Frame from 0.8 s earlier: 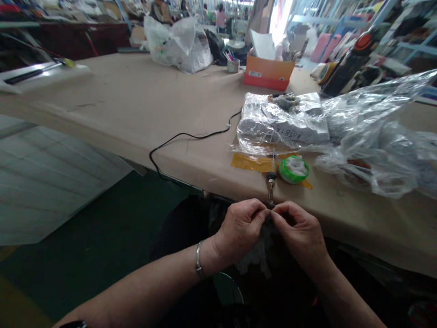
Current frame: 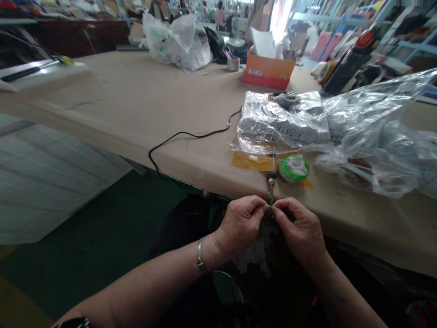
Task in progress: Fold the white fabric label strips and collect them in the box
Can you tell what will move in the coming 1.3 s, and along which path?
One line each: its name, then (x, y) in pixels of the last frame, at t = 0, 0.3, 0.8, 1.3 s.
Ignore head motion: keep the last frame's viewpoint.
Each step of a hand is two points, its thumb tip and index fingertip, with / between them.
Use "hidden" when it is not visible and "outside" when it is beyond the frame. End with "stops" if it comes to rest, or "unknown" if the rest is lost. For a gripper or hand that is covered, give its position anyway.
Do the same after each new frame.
left hand: (265, 208)/(269, 216) (265, 204)/(269, 212) (251, 219)/(260, 218) (245, 230)/(253, 235)
right hand: (273, 209)/(273, 214) (274, 206)/(273, 210) (313, 222)/(302, 216) (278, 152)/(270, 152)

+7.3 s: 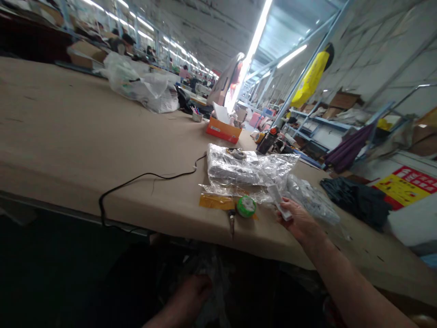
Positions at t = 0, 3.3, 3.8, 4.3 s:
bundle of white fabric labels: (280, 203) hidden hidden (258, 286)
right hand: (281, 202)/(280, 199) (281, 198)/(284, 201) (281, 199)/(282, 199) (288, 192)/(284, 194)

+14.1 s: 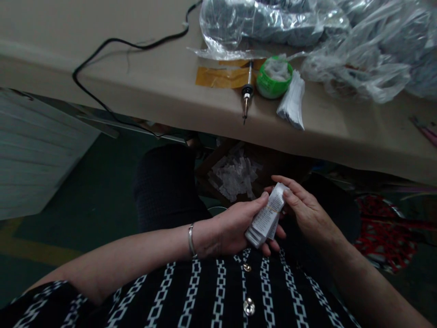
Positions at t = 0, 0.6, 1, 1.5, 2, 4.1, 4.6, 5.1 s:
bundle of white printed fabric labels: (267, 216) (268, 215) (267, 215) (265, 215) (263, 209) hidden hidden (284, 188)
left hand: (264, 194)/(286, 216) (280, 210)/(281, 216) (282, 212)/(279, 217) (282, 215)/(280, 218) (279, 212)/(277, 214) unknown
right hand: (283, 189)/(272, 179) (310, 178)/(294, 166) (286, 185)/(272, 177) (279, 190)/(266, 183) (278, 210)/(272, 211) (352, 65)/(353, 73) (346, 54)/(347, 63) (341, 89)/(320, 96)

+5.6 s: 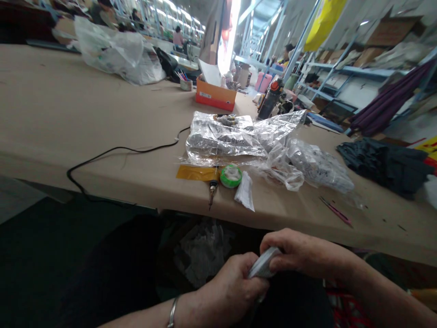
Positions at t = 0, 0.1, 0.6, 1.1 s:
bundle of white printed fabric labels: (264, 264) (266, 252) (265, 247) (269, 192)
left hand: (264, 289)/(267, 284) (266, 270)/(269, 266) (268, 254)/(274, 250) (259, 261)/(257, 235)
right hand: (273, 267)/(265, 263) (278, 248)/(272, 248) (277, 251)/(262, 245) (276, 198)/(273, 200)

